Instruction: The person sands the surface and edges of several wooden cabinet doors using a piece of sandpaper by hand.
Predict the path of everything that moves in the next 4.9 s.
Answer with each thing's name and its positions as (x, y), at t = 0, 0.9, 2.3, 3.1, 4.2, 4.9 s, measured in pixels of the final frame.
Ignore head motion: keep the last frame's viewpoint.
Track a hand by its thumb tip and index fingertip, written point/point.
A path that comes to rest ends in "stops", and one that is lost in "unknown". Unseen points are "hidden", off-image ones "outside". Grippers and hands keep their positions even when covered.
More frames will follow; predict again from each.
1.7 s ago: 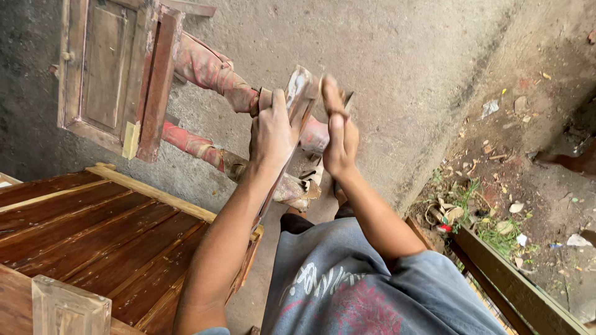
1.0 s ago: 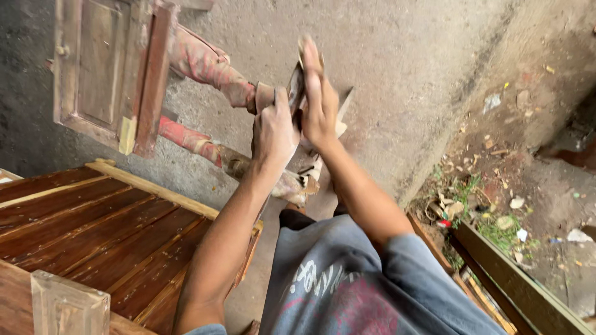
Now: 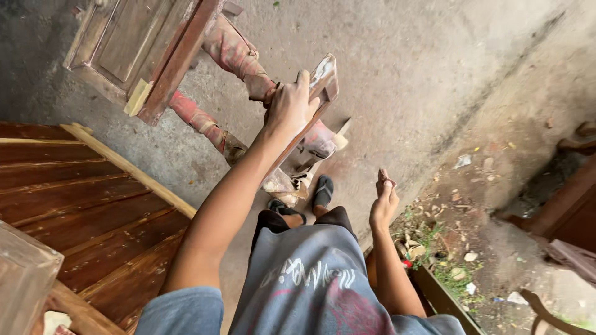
wooden cabinet door with knob: (298, 126) (282, 111) (276, 148) (279, 145) (275, 141) (258, 166)
folded piece of sandpaper: (385, 181) (379, 117) (304, 95) (285, 144) (300, 96) (287, 126)
left hand: (315, 97)/(303, 79) (254, 153)/(237, 149) (257, 176)/(251, 170) (276, 150)/(272, 139) (281, 148)/(269, 135) (241, 210)/(225, 205)
right hand: (387, 177)/(383, 166) (382, 128)/(378, 112) (299, 116)/(294, 95) (298, 135)/(290, 120) (303, 106)/(290, 92) (292, 142)/(279, 127)

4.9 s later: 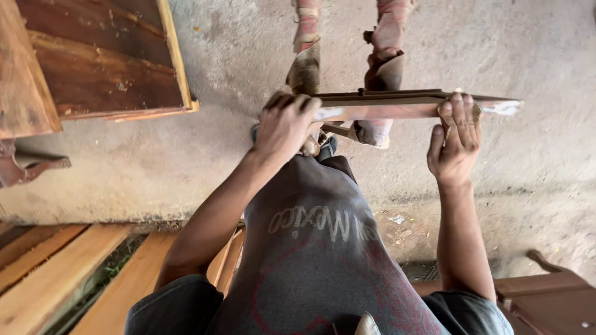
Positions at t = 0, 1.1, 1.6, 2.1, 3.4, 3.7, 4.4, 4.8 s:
wooden cabinet door with knob: (391, 106) (388, 106) (390, 105) (391, 107) (381, 112) (383, 115) stops
folded piece of sandpaper: (460, 108) (345, 113) (339, 112) (332, 113) (359, 125) (348, 119) (310, 128) (315, 131)
left hand: (319, 120)/(314, 100) (298, 115)/(291, 96) (301, 115)/(294, 100) (303, 118)/(296, 104) (303, 129)/(299, 112) (306, 131)/(302, 114) (304, 136)/(296, 117) (308, 139)/(296, 120)
right hand: (446, 124)/(448, 98) (356, 108)/(344, 105) (348, 129)/(335, 112) (322, 131)/(311, 113) (359, 138)/(356, 120) (350, 126)/(335, 114) (305, 137)/(298, 129) (309, 134)/(297, 128)

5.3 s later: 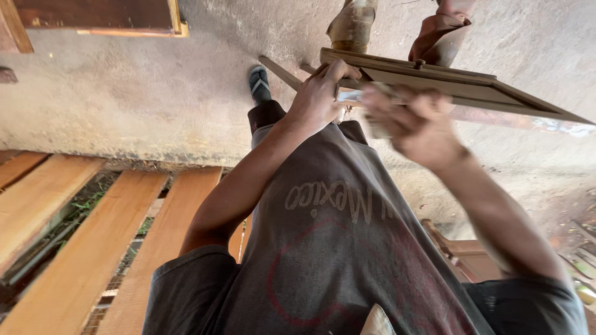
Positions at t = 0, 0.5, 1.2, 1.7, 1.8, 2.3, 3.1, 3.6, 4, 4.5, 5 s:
wooden cabinet door with knob: (452, 94) (460, 85) (474, 89) (446, 73) (439, 72) (461, 63) (478, 24) outside outside outside outside
folded piece of sandpaper: (380, 106) (383, 107) (512, 106) (436, 91) (440, 90) (464, 95) (568, 88) outside outside outside outside
left hand: (353, 95)/(349, 76) (343, 86)/(342, 64) (356, 91)/(363, 44) (370, 76)/(382, 55) (372, 76)/(378, 57) (386, 64)/(397, 38) (402, 35)/outside (383, 1)/outside outside outside outside
right hand: (385, 116)/(375, 104) (379, 111)/(359, 105) (496, 127)/(509, 102) (434, 120)/(437, 97) (440, 124)/(448, 98) (432, 123)/(452, 95) (549, 104)/(558, 87) (464, 24)/outside (474, 2)/outside (459, 18)/outside (424, 17)/outside

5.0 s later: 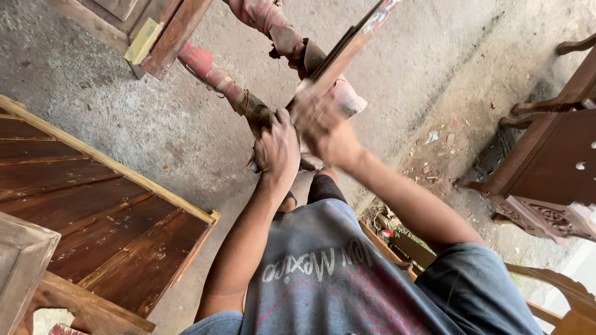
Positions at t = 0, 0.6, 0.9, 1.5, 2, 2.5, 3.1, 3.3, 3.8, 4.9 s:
wooden cabinet door with knob: (326, 74) (334, 69) (325, 75) (328, 79) (333, 68) (322, 74) (317, 81) (320, 92) (313, 96) (298, 104)
folded piece of sandpaper: (305, 97) (318, 87) (375, 26) (353, 56) outside outside (353, 33) (350, 56) (298, 118) (335, 69)
left hand: (292, 123)/(278, 114) (296, 120)/(281, 116) (295, 123)/(281, 122) (301, 127)/(279, 123) (299, 123)/(280, 121) (295, 119)/(275, 113) (284, 137)/(264, 122) (276, 166)/(255, 156) (266, 171)/(252, 164) (258, 169)/(244, 163)
right hand: (315, 117)/(307, 99) (326, 113)/(317, 91) (356, 64)/(352, 42) (359, 65)/(351, 47) outside/(387, 4) (364, 30)/(359, 28) (345, 50)/(345, 22) (333, 82)/(327, 58) (296, 137)/(282, 121) (326, 92)/(312, 75)

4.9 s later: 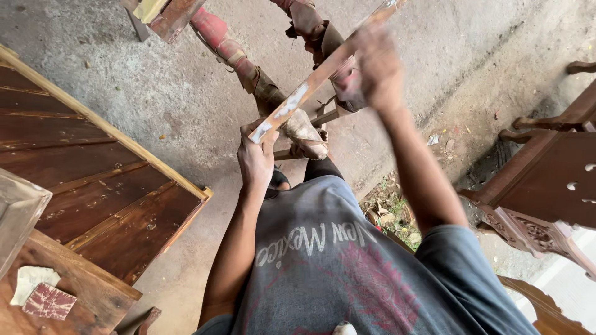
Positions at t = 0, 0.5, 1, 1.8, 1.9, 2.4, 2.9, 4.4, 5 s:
wooden cabinet door with knob: (326, 71) (345, 56) (348, 56) (367, 113) (364, 113) (319, 90) (305, 75) (306, 53) (300, 51)
folded piece of sandpaper: (371, 37) (378, 33) (374, 41) (459, 48) (458, 49) (397, 44) (414, 40) (325, 78) (367, 47)
left hand: (275, 132)/(262, 125) (275, 134)/(263, 129) (266, 149)/(252, 142) (297, 180)/(298, 182) (310, 181)/(297, 179) (280, 150)/(261, 151) (271, 112)/(244, 97) (327, 42)/(331, 19) (326, 43)/(332, 21)
right hand: (356, 62)/(346, 40) (363, 62)/(362, 35) (364, 74)/(354, 50) (474, 33)/(451, 44) (471, 36)/(450, 48) (400, 40)/(385, 46) (429, 35)/(413, 37) (336, 80)/(340, 59) (352, 52)/(362, 41)

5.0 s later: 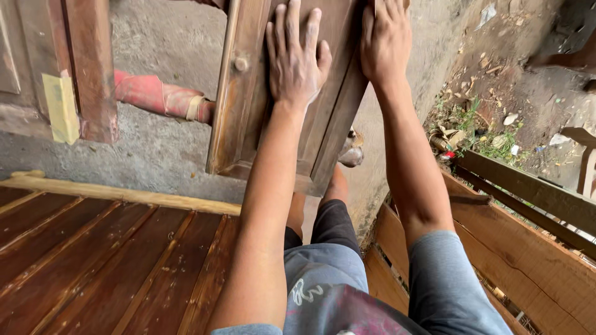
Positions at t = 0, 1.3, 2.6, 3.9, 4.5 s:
folded piece of sandpaper: (384, 6) (364, 53) (312, 101) (330, 34) (299, 149)
left hand: (323, 42)/(315, 7) (311, 42)/(301, 7) (294, 41)/(297, 11) (289, 42)/(300, 13) (293, 30)/(302, 13)
right hand: (363, 27)/(373, 0) (356, 57)/(352, 36) (334, 92)/(323, 66) (336, 69)/(338, 39) (314, 150)/(307, 124)

